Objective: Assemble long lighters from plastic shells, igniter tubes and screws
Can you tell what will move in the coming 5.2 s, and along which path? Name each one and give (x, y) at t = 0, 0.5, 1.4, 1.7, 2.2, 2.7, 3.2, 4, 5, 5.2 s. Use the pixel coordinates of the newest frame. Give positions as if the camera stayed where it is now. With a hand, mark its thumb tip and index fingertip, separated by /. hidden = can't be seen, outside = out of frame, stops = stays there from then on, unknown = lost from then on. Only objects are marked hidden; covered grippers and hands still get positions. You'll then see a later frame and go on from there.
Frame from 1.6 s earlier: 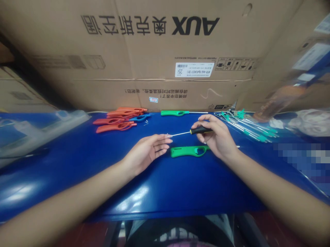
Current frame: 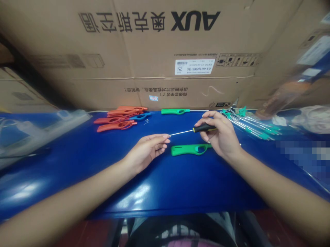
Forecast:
black and yellow screwdriver: (197, 129) (196, 129) (195, 127) (195, 128) (196, 129) (197, 129) (218, 113) (204, 127) (204, 130) (203, 131)
small screw: (169, 135) (170, 137) (169, 134) (169, 135) (172, 137) (175, 143) (195, 144) (198, 149) hidden hidden
left hand: (169, 137)/(169, 135) (169, 138)/(170, 136) (170, 134)/(169, 135) (171, 135)/(170, 137) (171, 137)/(171, 138) (175, 141)/(177, 147) (184, 158)/(189, 149) (199, 161)/(198, 151) stops
right hand: (205, 120)/(207, 118) (202, 117)/(206, 117) (205, 122)/(207, 112) (203, 122)/(207, 111) (202, 121)/(205, 111) (201, 120)/(206, 110) (216, 112)/(231, 84) (197, 134)/(202, 111) (197, 137)/(202, 114) (197, 137)/(202, 116)

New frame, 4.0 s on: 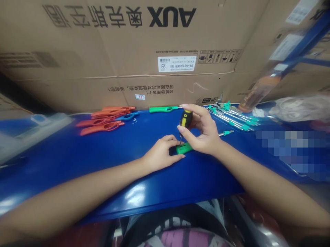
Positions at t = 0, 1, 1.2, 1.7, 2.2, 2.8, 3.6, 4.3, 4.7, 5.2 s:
green long lighter: (188, 146) (187, 147) (187, 147) (187, 148) (188, 147) (188, 147) (193, 145) stops
right hand: (179, 131)/(181, 107) (180, 133)/(181, 111) (180, 134)/(181, 112) (180, 133)/(181, 112) (177, 131)/(179, 108) (181, 127)/(179, 109) (185, 125)/(177, 114) (182, 128)/(181, 119) (181, 125)/(182, 115) (188, 118)/(178, 111)

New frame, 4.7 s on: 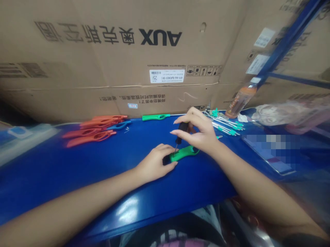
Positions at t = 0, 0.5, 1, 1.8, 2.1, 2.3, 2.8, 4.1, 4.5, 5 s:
black and yellow screwdriver: (180, 134) (177, 134) (180, 136) (177, 138) (180, 137) (180, 136) (172, 139) (175, 140) (211, 110) (213, 127)
green long lighter: (187, 152) (186, 151) (186, 152) (185, 152) (185, 153) (185, 153) (183, 153) (180, 155) (174, 150) (171, 149)
left hand: (177, 162)/(180, 153) (177, 162)/(181, 153) (177, 162)/(180, 154) (177, 162)/(181, 153) (177, 162)/(181, 153) (177, 162)/(181, 153) (177, 162)/(181, 153) (177, 162)/(180, 157) (154, 157)/(164, 149) (161, 154)/(163, 149)
right hand: (172, 134)/(173, 124) (179, 128)/(169, 121) (172, 140)/(170, 130) (177, 135)/(166, 127) (174, 136)/(167, 128) (171, 140)/(168, 129) (174, 137)/(159, 127) (168, 144)/(164, 139) (201, 110)/(208, 108) (207, 129)/(204, 128)

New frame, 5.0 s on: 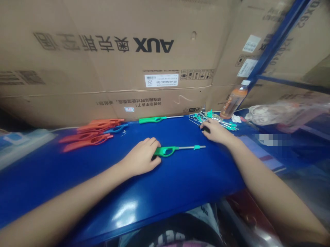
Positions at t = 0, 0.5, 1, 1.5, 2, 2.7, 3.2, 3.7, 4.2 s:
green long lighter: (167, 151) (166, 143) (169, 144) (169, 150) (169, 148) (166, 138) (158, 123) (158, 121) (155, 124)
left hand: (158, 156)/(159, 151) (157, 149)/(160, 146) (162, 152)/(168, 145) (164, 158)/(167, 155) (163, 154)/(168, 150) (158, 141)/(161, 135) (152, 128)/(151, 124) (150, 128)/(151, 122) (155, 138)/(161, 130)
right hand: (203, 131)/(200, 130) (188, 140)/(187, 140) (180, 145)/(177, 142) (181, 152)/(179, 151) (179, 148)/(177, 147) (184, 139)/(178, 135) (184, 138)/(179, 138) (185, 138)/(180, 138) (187, 136)/(182, 137)

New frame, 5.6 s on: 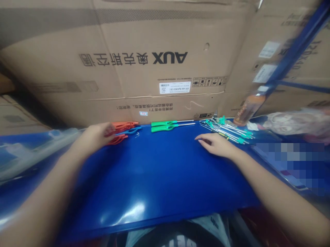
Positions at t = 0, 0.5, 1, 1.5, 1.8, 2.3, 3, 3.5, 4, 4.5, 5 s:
red lighter shell half: (114, 135) (159, 154) (174, 153) (175, 153) (176, 146) (182, 159) stops
red lighter shell half: (114, 137) (159, 156) (174, 156) (175, 156) (178, 154) (177, 145) stops
left hand: (119, 135)/(115, 134) (170, 166)/(174, 163) (164, 159)/(166, 150) (164, 160)/(167, 150) (163, 158)/(165, 145) (165, 151)/(166, 144) (166, 155)/(171, 153) (170, 158)/(174, 154) (168, 156)/(172, 156) (170, 159)/(175, 155) (171, 162)/(177, 156)
right hand: (200, 142)/(194, 142) (179, 167)/(172, 162) (188, 162)/(190, 158) (184, 158)/(189, 156) (185, 137)/(188, 143) (191, 153)/(198, 153) (188, 153)/(186, 153) (188, 154)/(185, 153) (187, 153)/(185, 153) (188, 153)/(184, 151) (188, 149)/(186, 150)

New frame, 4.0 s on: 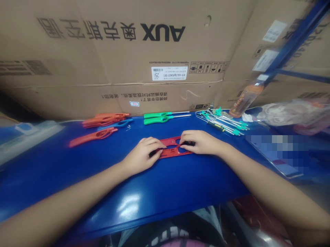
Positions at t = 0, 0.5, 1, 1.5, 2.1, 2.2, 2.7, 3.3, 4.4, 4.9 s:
metal igniter tube with wires: hidden hidden hidden hidden hidden (224, 119) (221, 108) (188, 129) (182, 142) (182, 145)
left hand: (162, 151)/(166, 150) (164, 154)/(170, 149) (164, 157)/(172, 150) (165, 157)/(169, 150) (165, 155)/(166, 148) (165, 156)/(166, 148) (164, 155)/(166, 149) (162, 155)/(168, 150) (168, 157)/(167, 151) (165, 154)/(166, 156)
right hand: (182, 147)/(180, 147) (183, 146)/(178, 145) (183, 142)/(181, 143) (221, 123)/(220, 124) (221, 127)/(223, 125) (220, 125)/(223, 124) (215, 113)/(221, 113) (190, 132)/(188, 131) (182, 145)/(184, 146) (180, 148)/(181, 146)

